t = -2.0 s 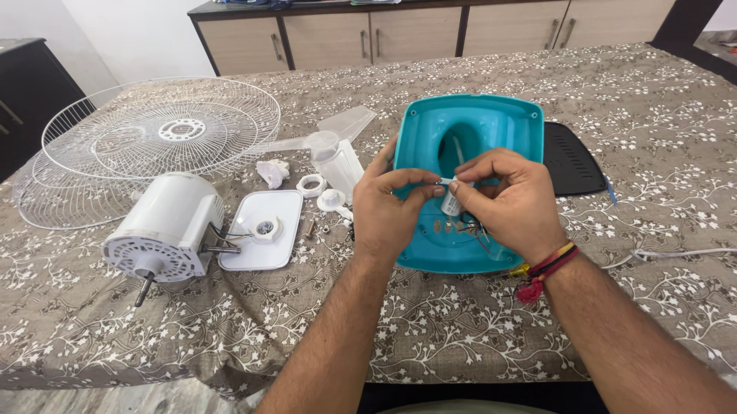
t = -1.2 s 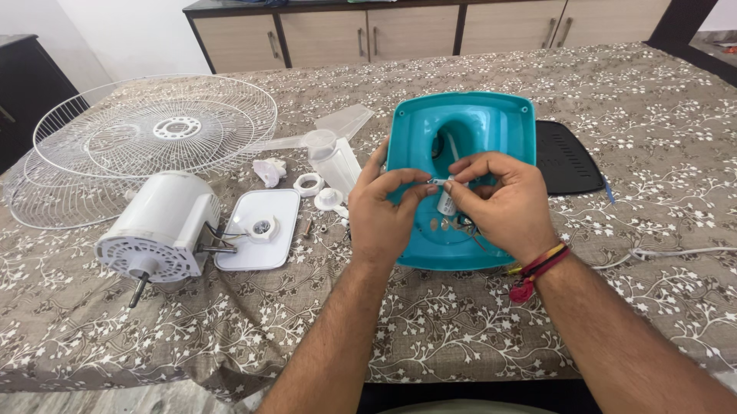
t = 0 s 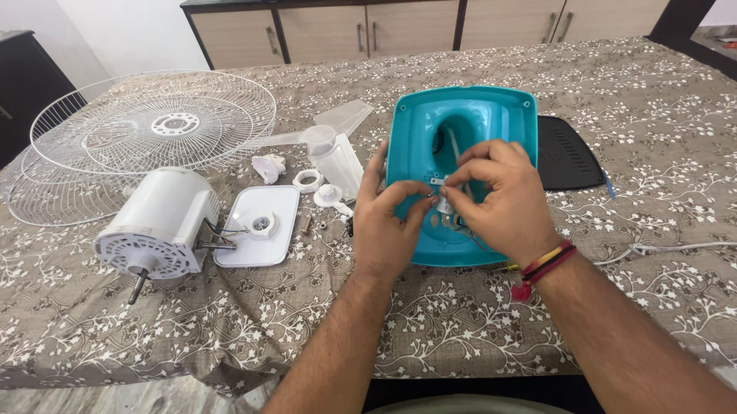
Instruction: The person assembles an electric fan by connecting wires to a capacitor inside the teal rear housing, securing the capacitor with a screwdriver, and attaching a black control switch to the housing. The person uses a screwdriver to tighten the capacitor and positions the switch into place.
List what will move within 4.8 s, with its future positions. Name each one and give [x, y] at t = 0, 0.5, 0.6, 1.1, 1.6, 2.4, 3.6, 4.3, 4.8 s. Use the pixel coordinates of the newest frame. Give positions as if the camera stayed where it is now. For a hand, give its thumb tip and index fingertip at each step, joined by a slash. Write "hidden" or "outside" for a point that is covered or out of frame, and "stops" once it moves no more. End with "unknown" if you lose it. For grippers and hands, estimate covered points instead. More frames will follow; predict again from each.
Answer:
teal plastic fan housing: [464, 173] [466, 172] [468, 172] [458, 172] [446, 171] [455, 177] [451, 175] [457, 174] [467, 167]
white cylindrical capacitor: [447, 199] [453, 194] [456, 194] hidden hidden hidden hidden [495, 213] [495, 213]
yellow screwdriver: [511, 267] [511, 267] [511, 267] [511, 267] [511, 267] [585, 207] [458, 223] [491, 223] [562, 215]
left hand: [433, 202]/[426, 190] [439, 202]/[430, 191] [438, 205]/[432, 195] [457, 213]/[454, 209] [450, 216]/[447, 212] [447, 213]/[443, 210] [441, 214]/[434, 217] [388, 170]/[372, 161] [412, 213]/[406, 206]
right hand: [447, 192]/[452, 183] [450, 225]/[451, 198] [452, 232]/[452, 199] [465, 225]/[454, 194] [544, 218]/[545, 213] [581, 175]/[584, 176] [449, 214]/[444, 204] [464, 206]/[466, 198] [514, 186]/[512, 177]

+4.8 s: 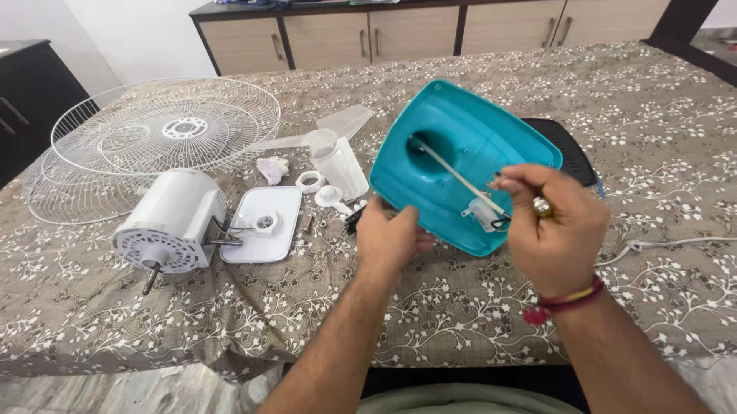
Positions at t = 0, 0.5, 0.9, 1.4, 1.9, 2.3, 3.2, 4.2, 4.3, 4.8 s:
teal plastic fan housing: [463, 167] [451, 181] [460, 184] [460, 184] [454, 182] stops
white cylindrical capacitor: [484, 213] [484, 213] [489, 207] [493, 208] [463, 193] [460, 196] [456, 198] [455, 201] [455, 201] [452, 195]
yellow screwdriver: [541, 207] [504, 243] [521, 226] [507, 230] [489, 215] [479, 225] [469, 231] [479, 245] [473, 244] [469, 228]
left hand: [410, 211]/[405, 204] [379, 179]/[346, 147] [438, 213]/[451, 195] [436, 223]/[449, 186] [433, 212]/[439, 182] [439, 217]/[440, 188] [439, 212]/[434, 210] stops
right hand: [505, 183]/[502, 175] [484, 243]/[483, 238] [500, 225]/[497, 214] [499, 230]/[491, 222] [467, 215]/[460, 207] [460, 220]/[453, 209] [452, 224]/[449, 212] [456, 231]/[460, 221] [454, 236]/[455, 230] [453, 218]/[455, 206]

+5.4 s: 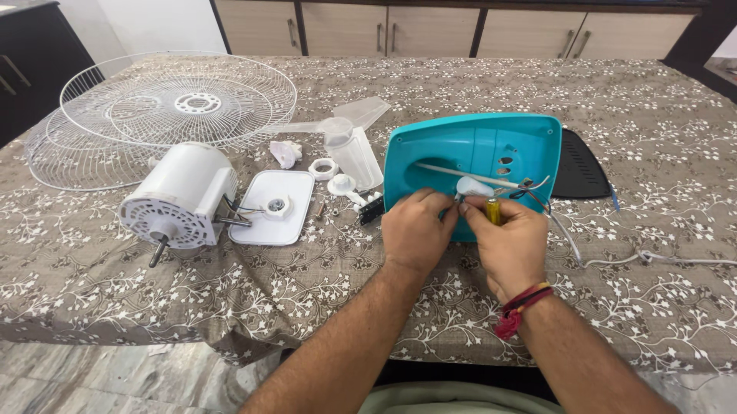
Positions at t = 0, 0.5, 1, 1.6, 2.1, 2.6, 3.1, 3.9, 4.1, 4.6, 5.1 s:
white cylindrical capacitor: [474, 189] [473, 191] [470, 191] [454, 185] [465, 178] [459, 179] [461, 181] [462, 180] [463, 180] [461, 180] [457, 180]
left hand: [457, 205]/[450, 205] [455, 201]/[447, 205] [459, 209]/[450, 181] [452, 191]/[434, 170] [455, 190]/[448, 185] [449, 189]/[442, 186] [451, 192]/[443, 187] [452, 192]/[444, 189] [453, 193]/[445, 189] [455, 193]/[451, 173] [453, 190]/[451, 176]
right hand: [464, 208]/[466, 201] [469, 211]/[490, 186] [471, 204]/[475, 184] [478, 198]/[479, 187] [472, 212]/[476, 208] [466, 210]/[474, 207] [465, 207]/[475, 204] [463, 205]/[479, 189] [463, 201]/[468, 193] [466, 196]/[469, 190] [463, 194]/[466, 193]

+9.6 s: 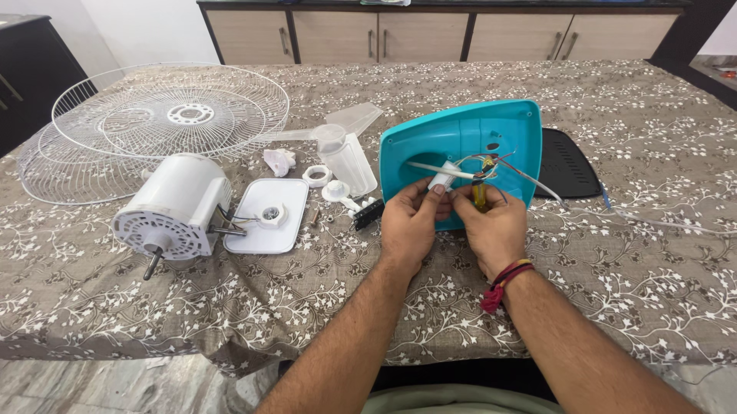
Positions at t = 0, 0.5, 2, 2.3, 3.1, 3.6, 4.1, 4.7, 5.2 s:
yellow screwdriver: [479, 197] [471, 197] [487, 225] [488, 224] [487, 218] [482, 215] [482, 212] [485, 211] [482, 204]
right hand: [453, 195]/[455, 195] [451, 194]/[455, 192] [476, 221]/[487, 223] [474, 219]/[486, 221] [477, 213]/[487, 212] [474, 213]/[484, 212] [477, 213]/[492, 209] [474, 210]/[483, 201] [477, 202]/[486, 205]

